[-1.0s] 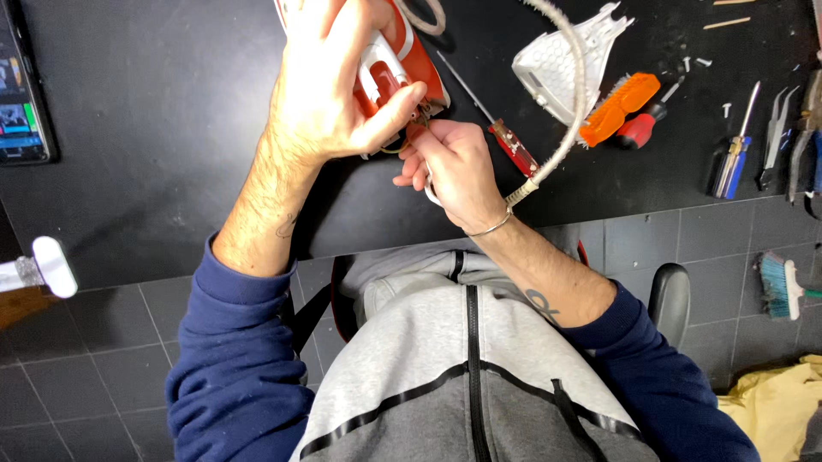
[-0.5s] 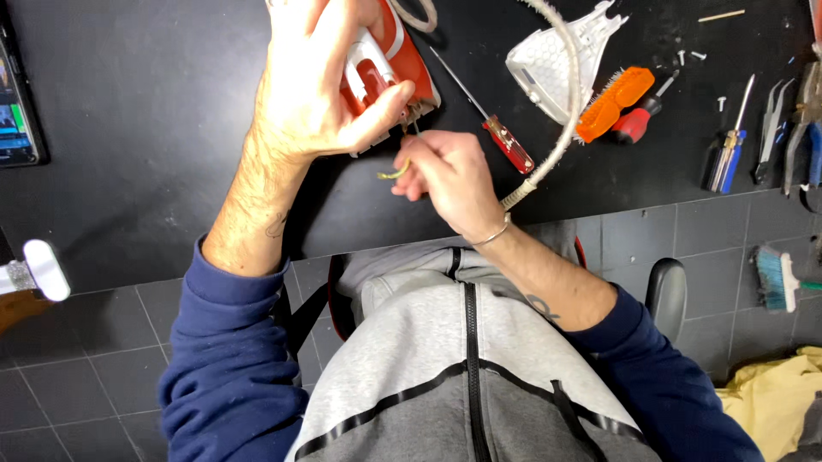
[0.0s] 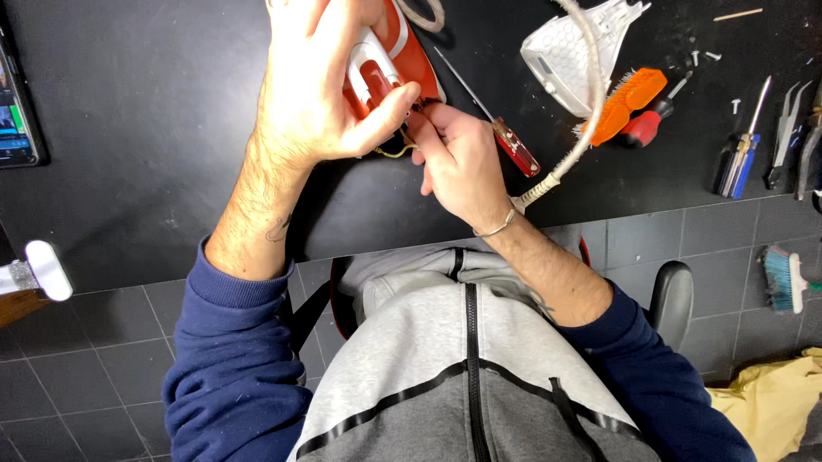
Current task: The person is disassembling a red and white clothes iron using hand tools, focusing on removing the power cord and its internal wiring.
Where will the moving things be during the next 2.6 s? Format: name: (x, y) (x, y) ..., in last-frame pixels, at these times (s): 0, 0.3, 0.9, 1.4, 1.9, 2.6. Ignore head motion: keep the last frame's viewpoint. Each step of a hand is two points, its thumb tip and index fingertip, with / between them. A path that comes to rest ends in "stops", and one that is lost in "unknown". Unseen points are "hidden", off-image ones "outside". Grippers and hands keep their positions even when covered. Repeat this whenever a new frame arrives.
red and white clothes iron: (375, 41) (378, 40) (381, 42) (350, 32) (337, 14) outside
white braided power cord: (595, 62) (593, 61) (594, 67) (593, 72) (589, 39) (590, 19)
left hand: (414, 79)/(369, 42) (416, 80)/(371, 42) (418, 87)/(372, 50) (385, 55)/(340, 22) (379, 54)/(345, 2) (378, 150)/(383, 85)
right hand: (416, 116)/(416, 151) (418, 121)/(420, 159) (429, 129)/(427, 166) (432, 176)/(424, 184) (448, 189)/(435, 159) (452, 194)/(450, 151)

